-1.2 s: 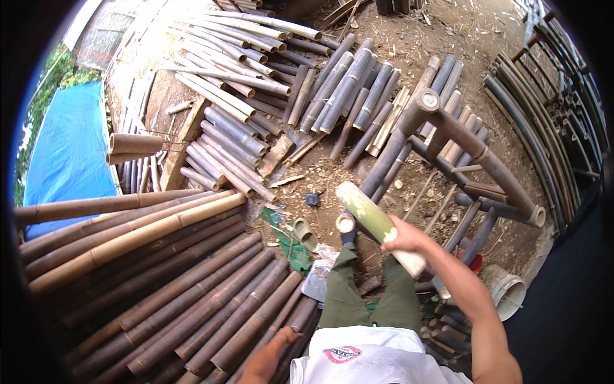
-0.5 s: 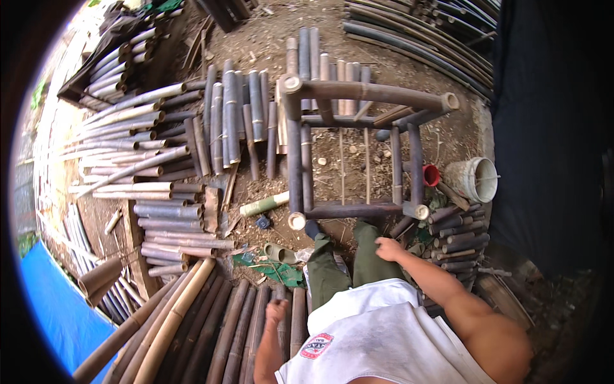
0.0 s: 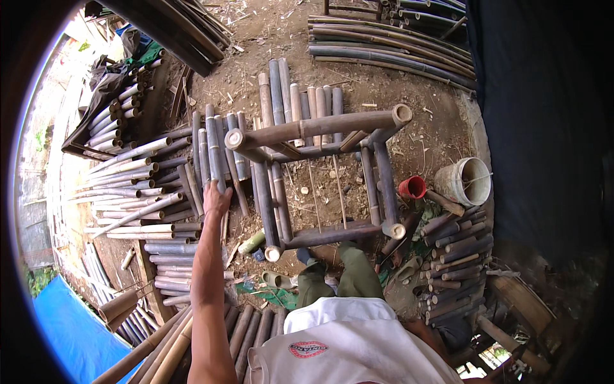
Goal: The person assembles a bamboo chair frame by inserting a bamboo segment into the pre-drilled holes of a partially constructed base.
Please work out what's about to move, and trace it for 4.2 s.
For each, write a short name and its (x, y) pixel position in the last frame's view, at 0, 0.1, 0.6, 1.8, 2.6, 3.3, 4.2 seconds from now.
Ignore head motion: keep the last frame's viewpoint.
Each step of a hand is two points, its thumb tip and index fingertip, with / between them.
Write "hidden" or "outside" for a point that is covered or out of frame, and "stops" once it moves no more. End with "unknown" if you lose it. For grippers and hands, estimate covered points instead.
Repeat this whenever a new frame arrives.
bamboo chair frame: (321, 175) (321, 175) (324, 173) (354, 177) (428, 97) (461, 91) (468, 105)
left hand: (229, 192)/(216, 182) (247, 165)/(237, 147) (280, 152)/(274, 130) (191, 208)/(211, 208) (367, 7)/(377, 21) (441, 12)/(444, 23) (469, 46)/(466, 44)
right hand: (406, 322)/(406, 321) (404, 309)/(405, 305) (365, 134)/(369, 113) (394, 226)/(409, 242) (459, 106)/(455, 133) (482, 88)/(481, 90) (504, 98)/(501, 110)

